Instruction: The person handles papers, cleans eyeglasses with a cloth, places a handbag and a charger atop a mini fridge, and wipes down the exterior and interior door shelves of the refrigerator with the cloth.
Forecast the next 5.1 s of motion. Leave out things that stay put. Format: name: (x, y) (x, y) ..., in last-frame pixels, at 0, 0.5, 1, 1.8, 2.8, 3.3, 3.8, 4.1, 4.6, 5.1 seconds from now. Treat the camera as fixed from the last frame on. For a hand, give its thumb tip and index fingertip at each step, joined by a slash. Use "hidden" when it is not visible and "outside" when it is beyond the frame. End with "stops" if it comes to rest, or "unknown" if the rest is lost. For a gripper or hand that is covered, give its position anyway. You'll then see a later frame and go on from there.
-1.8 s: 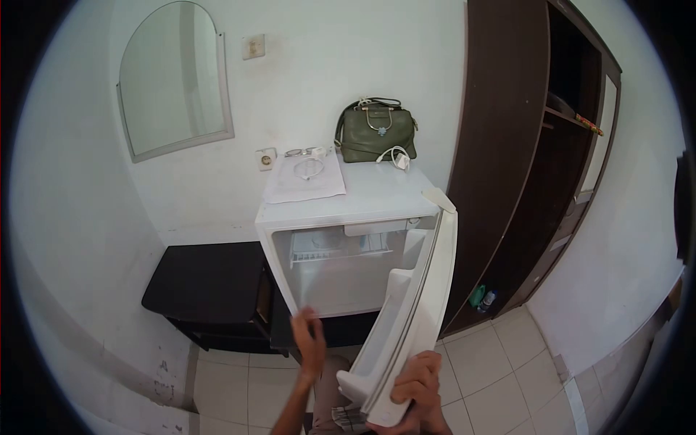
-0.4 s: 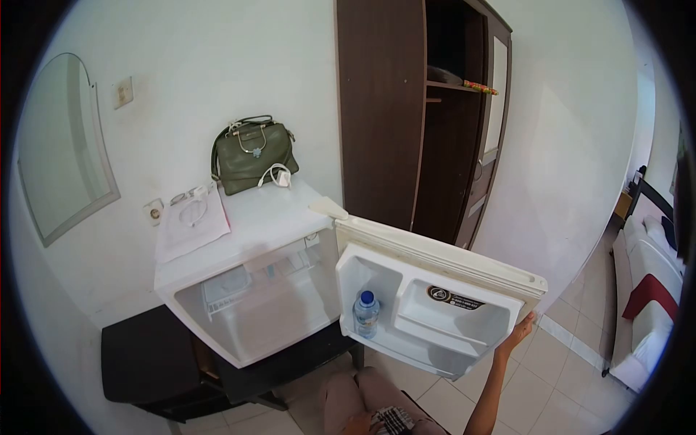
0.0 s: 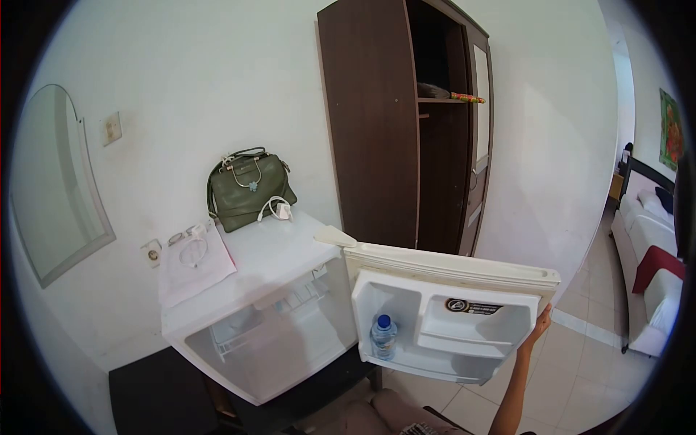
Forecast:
gray and black plaid cloth: (415, 430) (415, 430) (404, 384) (427, 378) (437, 365) (366, 243) (418, 254) (393, 243) (452, 266) (447, 267)
left hand: (387, 430)/(376, 419) (372, 425)/(358, 413) (380, 393)/(371, 387) (415, 388)/(408, 378) (444, 409)/(424, 380) (371, 283)/(365, 265) (406, 288)/(422, 258) (385, 274)/(393, 252) (455, 302)/(468, 263) (414, 267)/(406, 234)
right hand: (548, 305)/(530, 310) (549, 305)/(530, 310) (544, 318)/(536, 315) (451, 389)/(466, 358) (433, 382)/(439, 360) (478, 364)/(479, 342) (481, 363)/(482, 345) (491, 359)/(490, 348) (474, 337)/(476, 328) (426, 289)/(434, 261)

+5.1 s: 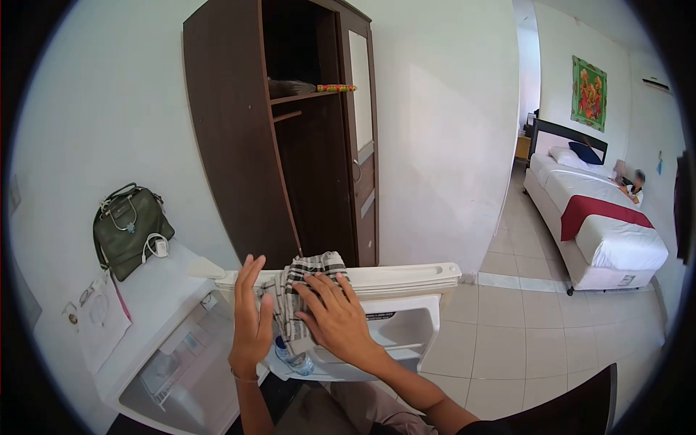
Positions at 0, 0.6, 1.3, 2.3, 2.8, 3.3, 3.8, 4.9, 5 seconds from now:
gray and black plaid cloth: (307, 294) (370, 288) (382, 286) (326, 288) (398, 289) (419, 298) (424, 301) (421, 333) (422, 324)
left hand: (273, 297)/(259, 262) (297, 291)/(282, 268) (300, 291)/(282, 268) (297, 292)/(278, 278) (298, 291)/(278, 279) (297, 291)/(278, 277) (296, 289)/(278, 277) (381, 340)/(368, 348) (381, 340)/(368, 349)
right hand: (300, 312)/(299, 283) (371, 296)/(378, 270) (384, 294)/(391, 268) (302, 302)/(328, 269) (392, 295)/(413, 263) (422, 314)/(437, 301) (426, 319)/(446, 309) (421, 336)/(445, 328) (420, 330)/(448, 321)

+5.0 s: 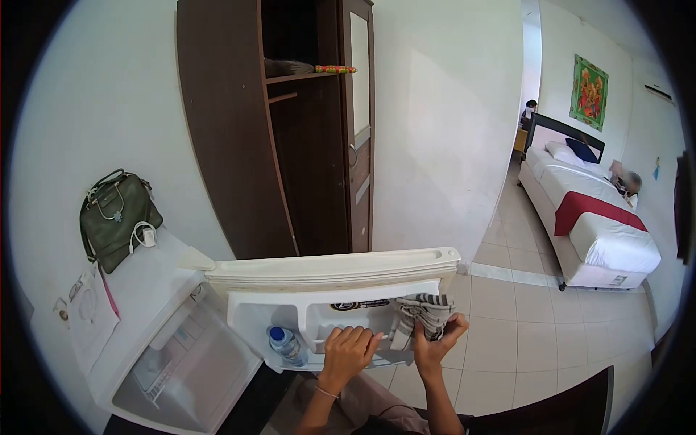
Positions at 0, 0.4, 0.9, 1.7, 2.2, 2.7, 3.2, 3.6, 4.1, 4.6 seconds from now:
gray and black plaid cloth: (422, 318) (421, 339) (419, 339) (404, 367) (392, 349) (392, 349) (353, 358) (382, 347) (349, 386) (342, 376)
left hand: (379, 334)/(366, 343) (379, 334)/(366, 342) (378, 331)/(366, 340) (315, 317)/(315, 315) (315, 318)/(318, 324) (317, 321)/(324, 324) (317, 321)/(324, 320) (317, 320)/(325, 320) (310, 333)/(306, 319) (332, 379)/(331, 372)
right hand: (419, 324)/(448, 315) (414, 342)/(441, 336) (411, 340)/(443, 322) (410, 368)/(432, 344) (401, 346)/(407, 334) (402, 343)/(408, 331) (360, 355)/(367, 337) (390, 339)/(401, 315) (355, 371)/(348, 352) (355, 381)/(348, 357)

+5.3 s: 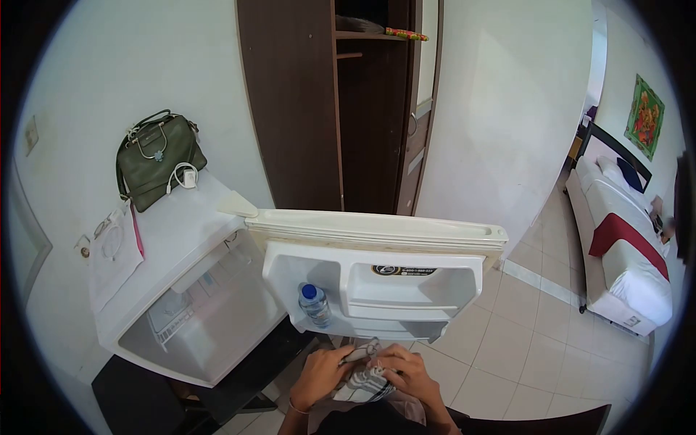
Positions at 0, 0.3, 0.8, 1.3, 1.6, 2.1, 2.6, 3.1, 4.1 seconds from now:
white mini fridge door: (372, 275) (372, 275) (372, 275) (372, 275) (372, 275) (373, 264) stops
gray and black plaid cloth: (365, 372) (364, 376) (391, 353) (392, 328) (397, 313) (386, 293) (398, 292) (403, 298) (397, 291)
left hand: (359, 359)/(355, 350) (363, 357)/(358, 357) (384, 344)/(375, 328) (386, 320)/(381, 314) (367, 324)/(362, 316) (361, 263)/(375, 246) (360, 264)/(381, 248) stops
right hand: (379, 372)/(373, 363) (365, 360)/(369, 336) (419, 337)/(433, 325) (390, 344)/(398, 318) (384, 329)/(403, 302) (367, 306)/(377, 280) (378, 297)/(384, 273) (381, 311)/(383, 290) (368, 304)/(371, 281)

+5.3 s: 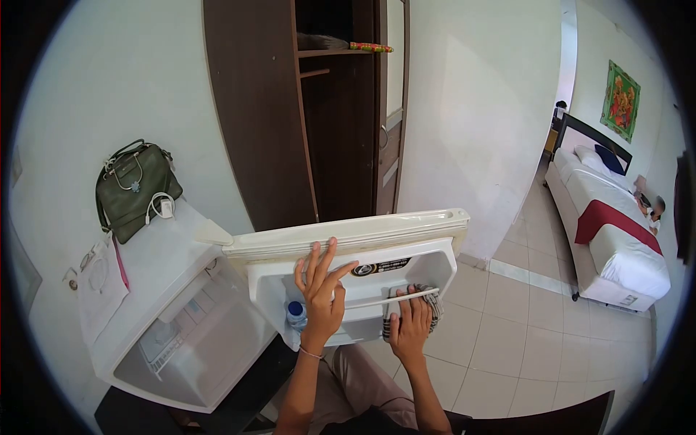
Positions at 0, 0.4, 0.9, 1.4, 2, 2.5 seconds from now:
gray and black plaid cloth: (413, 310) (393, 319) (390, 316) (376, 318) (375, 319) (379, 309)
right hand: (393, 315)/(401, 293) (375, 331)/(383, 313) (361, 333)/(373, 307) (366, 337)/(358, 308) (360, 344)/(351, 312) (354, 330)/(350, 295)

